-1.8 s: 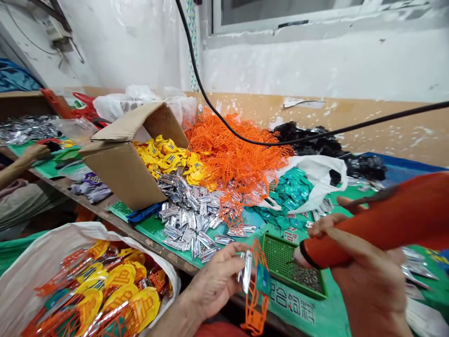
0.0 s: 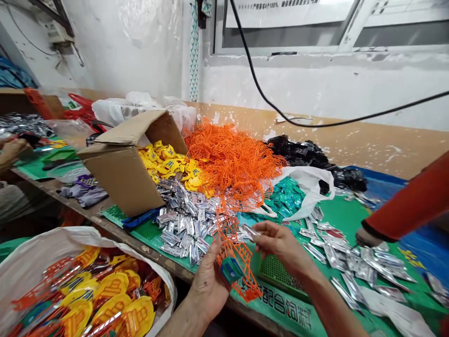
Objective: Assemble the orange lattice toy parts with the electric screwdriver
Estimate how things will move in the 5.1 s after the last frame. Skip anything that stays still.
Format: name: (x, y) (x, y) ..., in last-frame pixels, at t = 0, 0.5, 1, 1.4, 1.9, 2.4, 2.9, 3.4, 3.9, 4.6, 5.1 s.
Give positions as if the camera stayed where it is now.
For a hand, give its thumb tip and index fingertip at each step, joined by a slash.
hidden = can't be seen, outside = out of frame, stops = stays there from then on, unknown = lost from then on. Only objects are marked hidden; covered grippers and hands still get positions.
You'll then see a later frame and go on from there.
orange lattice toy part with teal center: (236, 270) (242, 274) (248, 273) (252, 272) (252, 272) (250, 271) (247, 274) (243, 274) (242, 268) (239, 268) (232, 274)
silver plastic toy piece: (249, 231) (260, 253) (268, 254) (263, 254) (264, 260) (263, 260) (259, 258) (255, 266) (254, 268) (253, 261) (241, 259)
left hand: (225, 236)/(232, 237) (229, 242)/(238, 244) (238, 246)/(243, 245) (241, 248)/(242, 246) (240, 249)/(239, 248) (238, 250)/(239, 247) (234, 254)/(235, 248) (231, 262)/(236, 254) (226, 255)/(231, 235) (225, 267)/(226, 241) (233, 274)/(213, 241)
right hand: (248, 235)/(251, 233) (262, 256)/(261, 259) (273, 259)/(271, 262) (269, 257)/(267, 261) (269, 258)/(263, 260) (271, 259)/(264, 259) (262, 273)/(258, 269) (257, 284)/(256, 284) (258, 283)/(258, 283) (254, 276)/(258, 274) (244, 270)/(245, 260)

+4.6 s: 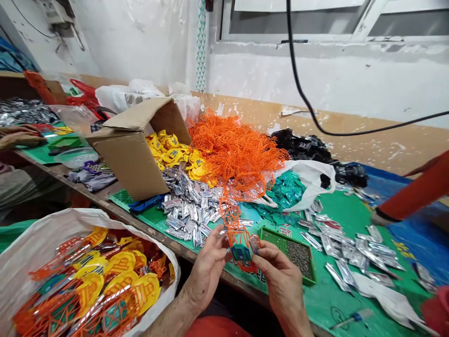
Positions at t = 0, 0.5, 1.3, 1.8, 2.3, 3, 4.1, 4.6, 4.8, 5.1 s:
orange lattice toy part with teal center: (241, 249) (233, 255) (203, 239) (203, 237) (215, 247) (216, 243) hidden (217, 241) (217, 240) (216, 238)
silver plastic toy piece: (254, 243) (243, 241) (254, 228) (237, 248) (241, 245) stops
left hand: (228, 247)/(229, 225) (235, 254)/(216, 225) (204, 230)/(198, 219) (202, 229)/(196, 218) (211, 231)/(207, 222) (215, 228)/(210, 227) unknown
right hand: (255, 257)/(258, 256) (245, 251)/(246, 244) (260, 234)/(257, 226) (249, 246)/(242, 249) (249, 211)/(251, 206) (232, 185)/(237, 182) (232, 183)/(233, 180) (234, 187)/(235, 182) (234, 188)/(235, 183) (236, 183)/(237, 178)

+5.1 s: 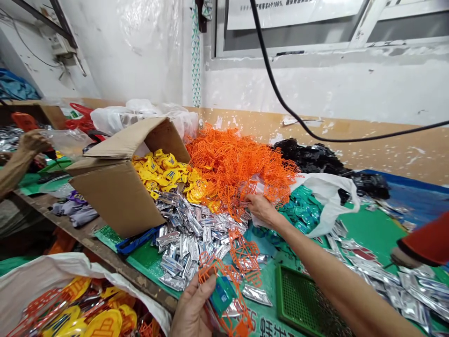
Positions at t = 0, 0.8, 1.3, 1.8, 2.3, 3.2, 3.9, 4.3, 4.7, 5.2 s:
orange lattice toy part with teal center: (224, 296) (254, 309) (261, 302) (258, 306) (281, 303) (281, 306) (298, 326) (297, 323) (294, 322) (300, 331)
silver plastic toy piece: (245, 203) (281, 276) (286, 303) (275, 299) (296, 301) (286, 334) outside outside outside outside
left hand: (221, 274)/(214, 264) (244, 285)/(240, 267) (267, 317)/(267, 313) (265, 322)/(260, 321) (247, 296)/(232, 264) (266, 325)/(288, 310) outside outside outside outside
right hand: (242, 205)/(242, 198) (288, 287)/(280, 269) (285, 332)/(271, 290) (285, 300)/(273, 286) (287, 306)/(283, 302) (310, 331)/(295, 332) outside outside outside outside

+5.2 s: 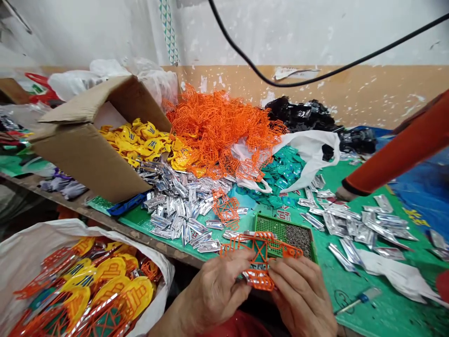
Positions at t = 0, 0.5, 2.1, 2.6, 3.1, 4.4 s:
orange electric screwdriver: (400, 152) (400, 152) outside (352, 167) (326, 189) (378, 182)
orange lattice toy part with teal center: (260, 253) (257, 259) (236, 282) (227, 261) (227, 265) (241, 275)
silver plastic toy piece: (257, 278) (258, 282) (241, 269) (227, 243) (225, 251) (243, 266)
left hand: (244, 279)/(253, 264) (249, 278)/(256, 285) (243, 279)/(248, 284) (230, 245)/(233, 240) (230, 252)/(230, 243) (249, 275)/(256, 282)
right hand: (275, 281)/(267, 278) (273, 282)/(264, 278) outside/(417, 127) (296, 178)/(307, 166) (274, 200)/(282, 195) (298, 199)/(308, 182)

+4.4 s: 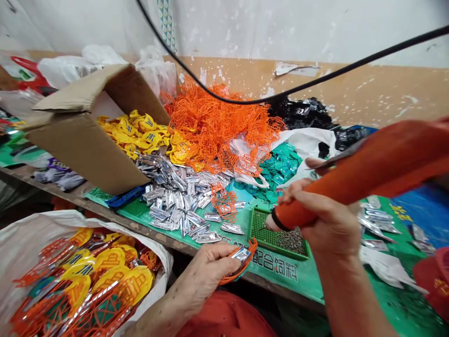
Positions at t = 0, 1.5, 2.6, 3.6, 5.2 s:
orange electric screwdriver: (368, 173) (361, 214) hidden (328, 193) (369, 196)
orange lattice toy part with teal center: (239, 262) (236, 266) (237, 269) (230, 248) (236, 257)
silver plastic toy piece: (240, 255) (242, 255) (243, 258) (229, 235) (238, 249)
left hand: (245, 262)/(252, 269) (251, 263)/(252, 273) (256, 265)/(256, 272) (236, 238)/(231, 245) (239, 247)/(232, 257)
right hand: (295, 191)/(304, 175) (291, 228)/(305, 180) unknown

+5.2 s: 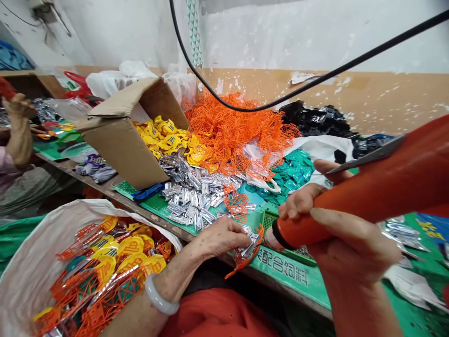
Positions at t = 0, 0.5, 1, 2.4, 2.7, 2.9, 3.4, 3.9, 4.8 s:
orange electric screwdriver: (372, 192) (353, 187) (343, 188) (337, 195) hidden hidden hidden hidden (407, 168)
orange lattice toy part with teal center: (247, 253) (241, 258) hidden (242, 264) (247, 254) (239, 248) (214, 229) (189, 207) (209, 238)
silver plastic toy piece: (248, 245) (244, 250) hidden hidden (247, 250) (231, 241) (207, 215) (189, 219) (195, 241)
yellow plastic toy piece: hidden hidden hidden hidden hidden hidden hidden (184, 140) (230, 216)
right hand: (309, 206)/(320, 169) (281, 213)/(288, 173) (271, 214)/(276, 182) (253, 229)/(259, 219) unknown

